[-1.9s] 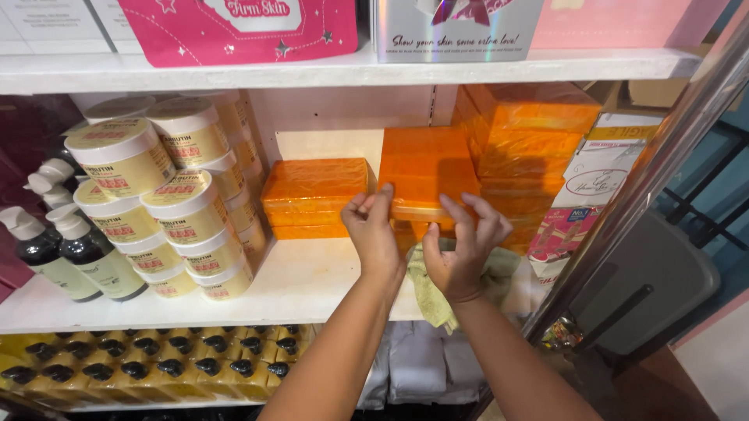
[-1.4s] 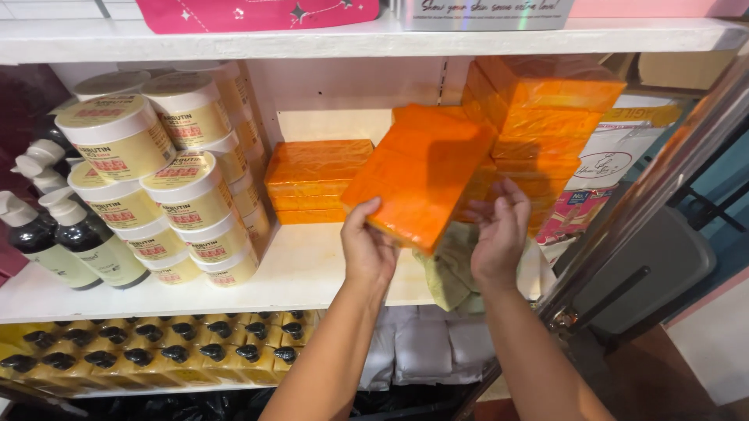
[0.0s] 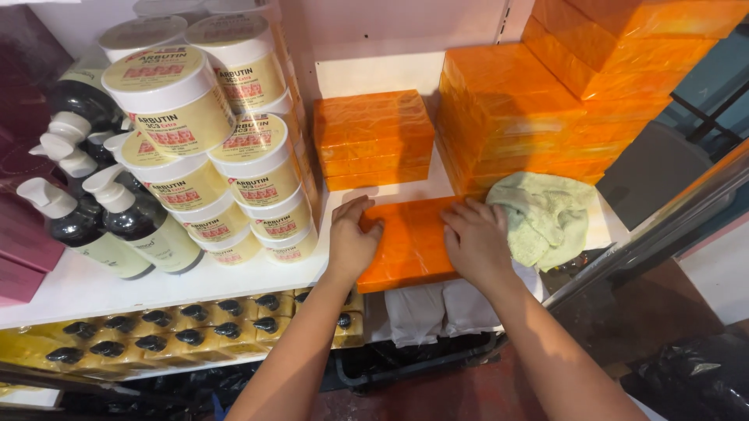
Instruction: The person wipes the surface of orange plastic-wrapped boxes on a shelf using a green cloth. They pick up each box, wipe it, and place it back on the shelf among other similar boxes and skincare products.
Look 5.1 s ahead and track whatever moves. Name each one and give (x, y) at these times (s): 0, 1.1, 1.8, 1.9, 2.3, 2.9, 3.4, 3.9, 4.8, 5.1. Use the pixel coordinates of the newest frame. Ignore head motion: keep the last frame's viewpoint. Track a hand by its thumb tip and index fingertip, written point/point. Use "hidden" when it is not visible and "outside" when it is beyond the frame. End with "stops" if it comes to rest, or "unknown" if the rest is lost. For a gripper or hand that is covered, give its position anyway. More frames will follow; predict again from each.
orange plastic-wrapped box: (410, 241) (382, 236) (389, 247) (418, 237) (399, 235) (432, 223) (367, 225) (430, 231) (382, 231) (387, 228)
green cloth: (542, 218) (437, 209) (410, 199) (370, 209) (418, 191) (377, 258) (419, 245) (363, 218) (431, 236) (437, 229)
left hand: (380, 225)/(369, 203) (348, 213)/(344, 199) (370, 233)/(337, 192) (369, 235)/(339, 190) (364, 230)/(338, 190) (345, 210)/(339, 194) (313, 208)/(335, 193) (309, 209)/(329, 191) (377, 230)/(369, 204) (369, 220)/(377, 214)
right hand: (448, 230)/(447, 215) (420, 236)/(426, 188) (375, 207)/(392, 179) (343, 220)/(353, 183) (413, 201)/(418, 165) (359, 306)/(366, 258) (393, 288)/(406, 234) (337, 223)/(353, 179) (443, 267)/(428, 228) (446, 252)/(441, 208)

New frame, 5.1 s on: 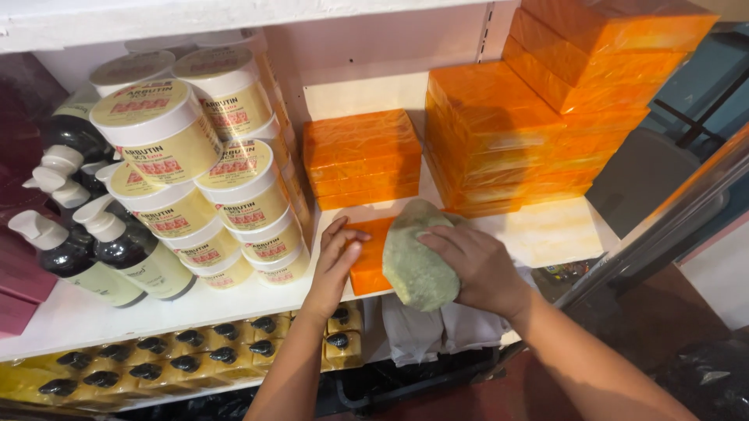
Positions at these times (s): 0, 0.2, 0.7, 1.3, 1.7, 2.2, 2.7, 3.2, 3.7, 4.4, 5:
orange plastic-wrapped box: (374, 254) (385, 251) (368, 219) (377, 205) (390, 219) (392, 219) (393, 218) (393, 220) (395, 210) (366, 159) (361, 139)
green cloth: (421, 255) (428, 238) (414, 206) (392, 240) (469, 223) (503, 220) (525, 218) (534, 231) stops
left hand: (358, 246)/(366, 240) (380, 277)/(378, 238) (350, 218)/(355, 222) (357, 228)/(352, 222) (374, 239)/(350, 214) (371, 235)/(352, 214) (368, 234)/(354, 213) (363, 235)/(352, 212) (326, 236)/(337, 210) (330, 189)/(322, 177) (351, 213)/(314, 188)
right hand: (432, 277)/(424, 235) (433, 265)/(419, 208) (393, 256)/(407, 215) (370, 288)/(384, 246) (438, 240)/(463, 214) (478, 245)/(516, 217) (517, 228)/(577, 203) (448, 236)/(457, 222) (466, 205)/(454, 208) (423, 174)/(419, 175) (392, 191)/(427, 157)

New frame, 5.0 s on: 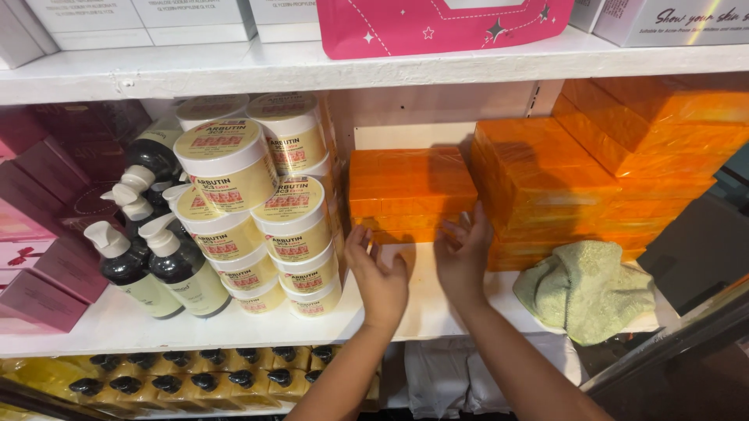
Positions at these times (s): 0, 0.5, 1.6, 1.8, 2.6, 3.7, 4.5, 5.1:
left hand: (396, 254)/(362, 226) (398, 260)/(373, 212) (403, 245)/(371, 206) (399, 248)/(364, 205) (385, 225)/(336, 199) (400, 257)/(377, 210) (564, 236)/(522, 176) (568, 222)/(508, 181)
right hand: (439, 236)/(478, 204) (431, 262)/(449, 212) (417, 248)/(421, 201) (414, 249)/(424, 201) (431, 226)/(457, 184) (435, 251)/(425, 211) (601, 232)/(610, 194) (606, 241)/(642, 198)

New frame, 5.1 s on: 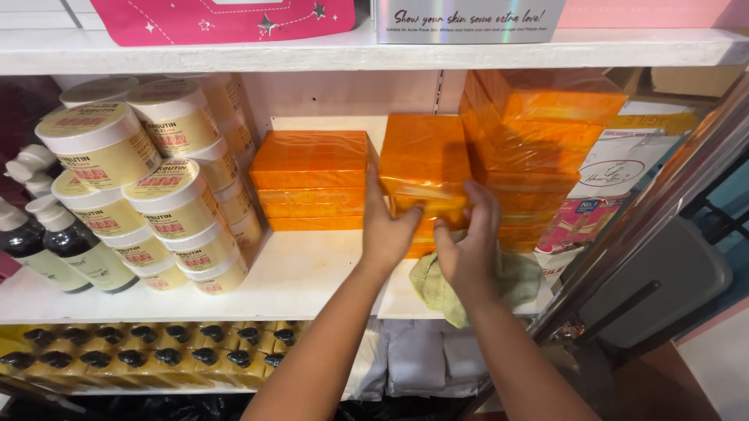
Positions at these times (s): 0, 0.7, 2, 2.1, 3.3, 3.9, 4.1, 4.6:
orange plastic-wrapped box: (425, 158) (405, 163) (344, 292) (344, 293) (337, 286) (330, 289) (344, 298) (324, 296)
green cloth: (468, 281) (468, 281) (468, 281) (468, 281) (468, 281) (367, 284) (313, 275) (342, 256)
left hand: (418, 205)/(368, 166) (384, 179)/(365, 182) (291, 295)/(281, 269) (294, 298)/(272, 269) (316, 302)/(318, 271) (289, 285)/(289, 261) (282, 277)/(278, 247) (278, 286)/(263, 249)
right hand: (442, 223)/(468, 184) (397, 248)/(415, 201) (360, 300)/(366, 279) (358, 299)/(365, 280) (415, 282)/(463, 265) (347, 299)/(351, 266) (258, 303)/(283, 258) (305, 264)/(328, 237)

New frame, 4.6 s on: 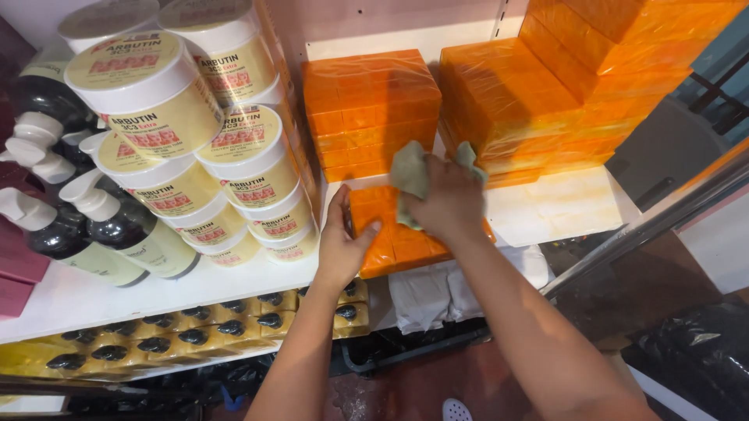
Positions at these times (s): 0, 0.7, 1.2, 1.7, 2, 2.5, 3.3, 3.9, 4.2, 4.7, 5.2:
orange plastic-wrapped box: (404, 229) (406, 227) (405, 226) (436, 218) (442, 220) (409, 222) (413, 221) (386, 192) (382, 198) (383, 187) (391, 184)
green cloth: (428, 181) (446, 204) (452, 195) (369, 239) (368, 213) (466, 212) (511, 192) (445, 203) (438, 179) (429, 208) (401, 191)
left hand: (377, 223)/(345, 185) (369, 222)/(364, 195) (362, 216)/(360, 196) (319, 204)/(339, 190) (313, 207)/(341, 195) (393, 282)/(388, 211) (395, 240)/(375, 217) (372, 184)/(356, 165) (350, 184)/(347, 173) (350, 187)/(346, 175) (349, 188)/(348, 182)
right hand: (406, 194)/(427, 158) (452, 226)/(464, 180) (442, 216)/(467, 172) (360, 291)/(365, 226) (348, 252)/(358, 196) (453, 246)/(476, 201) (477, 227)/(499, 192) (411, 256)/(451, 206) (420, 205)/(459, 158) (414, 252)/(419, 199) (374, 239)/(375, 180)

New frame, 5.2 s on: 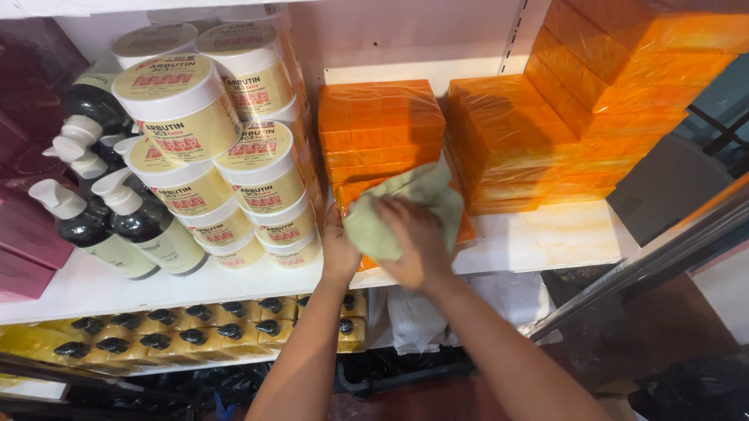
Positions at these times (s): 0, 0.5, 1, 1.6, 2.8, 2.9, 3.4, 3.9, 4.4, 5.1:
orange plastic-wrapped box: (398, 205) (395, 199) (405, 216) (407, 217) (421, 145) (417, 133) (394, 119) (395, 107) stops
green cloth: (405, 213) (405, 229) (528, 217) (557, 232) stops
left hand: (357, 206)/(357, 200) (355, 202)/(358, 197) (353, 201)/(356, 196) (367, 207)/(357, 195) (336, 183)/(343, 159) (346, 186)/(338, 148) (350, 157)/(326, 127) (354, 128)/(325, 124) (392, 198)/(359, 143) (388, 205)/(358, 149)
right hand: (377, 257)/(381, 201) (375, 270)/(388, 222) (511, 232)/(555, 210) (487, 230)/(492, 214) (503, 147)/(501, 131) (497, 140)/(496, 126) (446, 148)/(463, 112) (438, 127)/(464, 105) (435, 139)/(481, 115) (415, 191)/(438, 136)

